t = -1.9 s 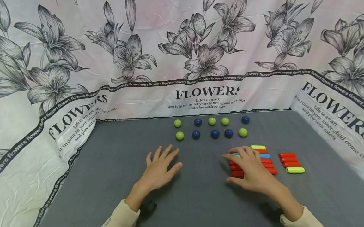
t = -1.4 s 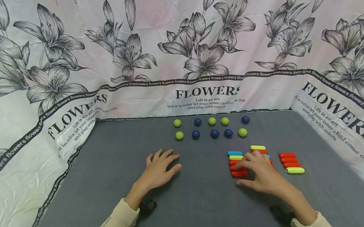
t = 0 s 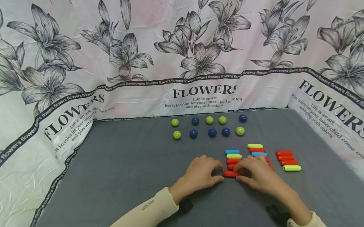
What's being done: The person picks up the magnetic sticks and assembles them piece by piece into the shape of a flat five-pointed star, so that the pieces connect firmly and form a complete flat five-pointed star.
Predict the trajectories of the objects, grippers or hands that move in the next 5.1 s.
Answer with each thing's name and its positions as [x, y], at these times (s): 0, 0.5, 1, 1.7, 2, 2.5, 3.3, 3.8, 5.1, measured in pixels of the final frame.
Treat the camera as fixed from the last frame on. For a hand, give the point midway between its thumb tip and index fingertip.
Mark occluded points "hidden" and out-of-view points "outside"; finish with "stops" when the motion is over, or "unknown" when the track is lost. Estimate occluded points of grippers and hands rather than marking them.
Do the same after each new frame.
red magnetic stick: [231, 174] [220, 175] [200, 175] [178, 171] [176, 171] [176, 171] [177, 170] [176, 168] [182, 170]
dark blue magnetic ball: [193, 134] [193, 134] [193, 134] [193, 134] [193, 134] [193, 134] [195, 140] [187, 161] [179, 159]
left hand: [225, 174] [219, 176] [200, 177] [184, 172] [181, 172] [181, 172] [181, 170] [182, 168] [182, 173]
right hand: [237, 175] [226, 176] [205, 176] [185, 171] [182, 170] [193, 135] [195, 141] [186, 163] [186, 156]

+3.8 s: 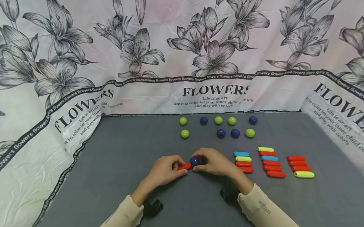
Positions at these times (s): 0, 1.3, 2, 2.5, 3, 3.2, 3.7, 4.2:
dark blue magnetic ball: [195, 161] [188, 159] [175, 167] [173, 168] [173, 166] [172, 165] [172, 165] [177, 158]
green magnetic ball: [185, 134] [185, 134] [185, 134] [185, 134] [188, 144] [192, 151] [195, 162] [195, 171]
left hand: [190, 168] [190, 173] [189, 170] [187, 170] [186, 168] [185, 166] [186, 165] [188, 159]
right hand: [195, 163] [194, 156] [201, 148] [193, 135] [189, 144] [192, 151] [194, 164] [196, 172]

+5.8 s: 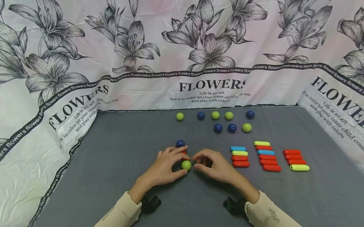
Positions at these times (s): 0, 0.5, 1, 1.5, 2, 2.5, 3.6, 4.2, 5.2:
red magnetic stick: [184, 153] [184, 153] [184, 153] [184, 153] [184, 153] [182, 152] [177, 147] stops
green magnetic ball: [186, 165] [187, 165] [187, 165] [187, 165] [186, 165] [183, 164] [177, 165] stops
light blue magnetic stick: [238, 149] [238, 149] [236, 148] [226, 148] [199, 169] [194, 169] [188, 169] stops
right hand: [197, 162] [230, 146] [236, 147] [225, 149] [199, 170] [197, 170] [206, 152] [213, 150] [217, 142]

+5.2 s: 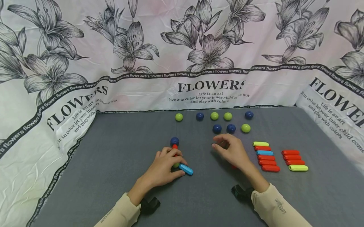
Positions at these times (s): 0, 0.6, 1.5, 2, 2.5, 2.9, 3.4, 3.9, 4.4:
red magnetic stick: [175, 148] [175, 148] [175, 148] [168, 146] [171, 150] [177, 155] [182, 161] [192, 171] [195, 172]
dark blue magnetic ball: [175, 141] [175, 141] [175, 141] [167, 140] [167, 140] [169, 150] [171, 163] [183, 180] [188, 182]
green magnetic ball: [176, 165] [176, 165] [176, 165] [172, 162] [176, 159] [186, 160] [194, 159] [202, 160] [203, 160]
light blue magnetic stick: [187, 170] [187, 170] [187, 170] [184, 162] [188, 159] [196, 153] [195, 148] [195, 151] [194, 152]
dark blue magnetic ball: [217, 129] [217, 129] [204, 147] [196, 163] [200, 158] [204, 146] [196, 139] [190, 143] [188, 144]
left hand: [189, 169] [189, 169] [189, 169] [187, 162] [185, 156] [182, 157] [184, 162] [195, 177] [196, 181]
right hand: [216, 143] [223, 130] [203, 146] [194, 164] [198, 160] [205, 145] [201, 147] [196, 152] [196, 152]

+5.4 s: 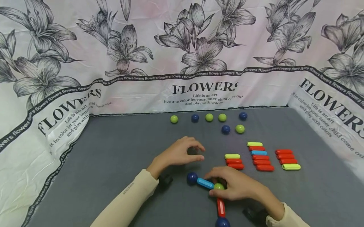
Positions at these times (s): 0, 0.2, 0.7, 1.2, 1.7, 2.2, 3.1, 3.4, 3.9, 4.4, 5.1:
red magnetic stick: [221, 207] [222, 208] [222, 209] [223, 210] [223, 210] [218, 196] [214, 190] [214, 189] [214, 187] [212, 187] [209, 190]
dark blue magnetic ball: [222, 223] [224, 225] [225, 224] [226, 224] [227, 224] [221, 215] [216, 207] [215, 207] [212, 204] [210, 203] [204, 205]
green magnetic ball: [219, 187] [219, 188] [218, 188] [218, 189] [218, 189] [214, 178] hidden hidden hidden hidden [213, 179]
light blue magnetic stick: [205, 183] [206, 185] [205, 187] [205, 187] [205, 188] [201, 176] [197, 169] [199, 168] [202, 164] stops
dark blue magnetic ball: [192, 178] [192, 181] [191, 182] [192, 183] [191, 184] [189, 172] [186, 166] [188, 166] [192, 161] [193, 158] [195, 158]
yellow magnetic stick: [232, 156] [232, 156] [232, 156] [232, 156] [227, 153] [201, 143] [187, 149] [183, 153] [182, 155] [181, 159] [183, 159]
red magnetic stick: [234, 161] [234, 161] [234, 161] [234, 161] [230, 159] [206, 148] stops
red magnetic stick: [235, 166] [235, 166] [235, 166] [236, 166] [233, 164] [208, 152] stops
left hand: [207, 155] [215, 153] [235, 156] [236, 160] [232, 159] [207, 148] [190, 151] [186, 154] [185, 157] [184, 160] [186, 161]
right hand: [208, 186] [208, 188] [208, 188] [208, 189] [208, 189] [204, 179] [194, 170] [195, 168] [198, 164] [200, 163] [197, 160]

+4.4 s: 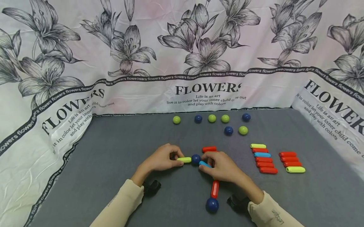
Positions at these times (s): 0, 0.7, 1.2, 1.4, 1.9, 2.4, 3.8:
red magnetic stick: [215, 189] [212, 192] [208, 203] [209, 206] [207, 205] [207, 205] [207, 199]
dark blue magnetic ball: [212, 205] [206, 207] [198, 216] [199, 219] [197, 217] [197, 217] [196, 210]
green magnetic ball: hidden [216, 181] [216, 191] [218, 194] [217, 193] [218, 194] [217, 188]
light blue magnetic stick: [205, 165] [205, 166] [209, 180] [211, 183] [211, 182] [211, 181] [211, 177]
dark blue magnetic ball: [196, 160] [198, 159] [202, 165] [204, 166] [204, 166] [205, 166] [205, 162]
yellow magnetic stick: [184, 160] [186, 161] [189, 164] [191, 166] [192, 164] [193, 164] [193, 160]
red magnetic stick: [209, 149] [209, 149] [209, 149] [209, 149] [209, 149] [209, 149] [180, 146]
left hand: [186, 161] [188, 162] [192, 165] [194, 166] [194, 163] [193, 160] [182, 147]

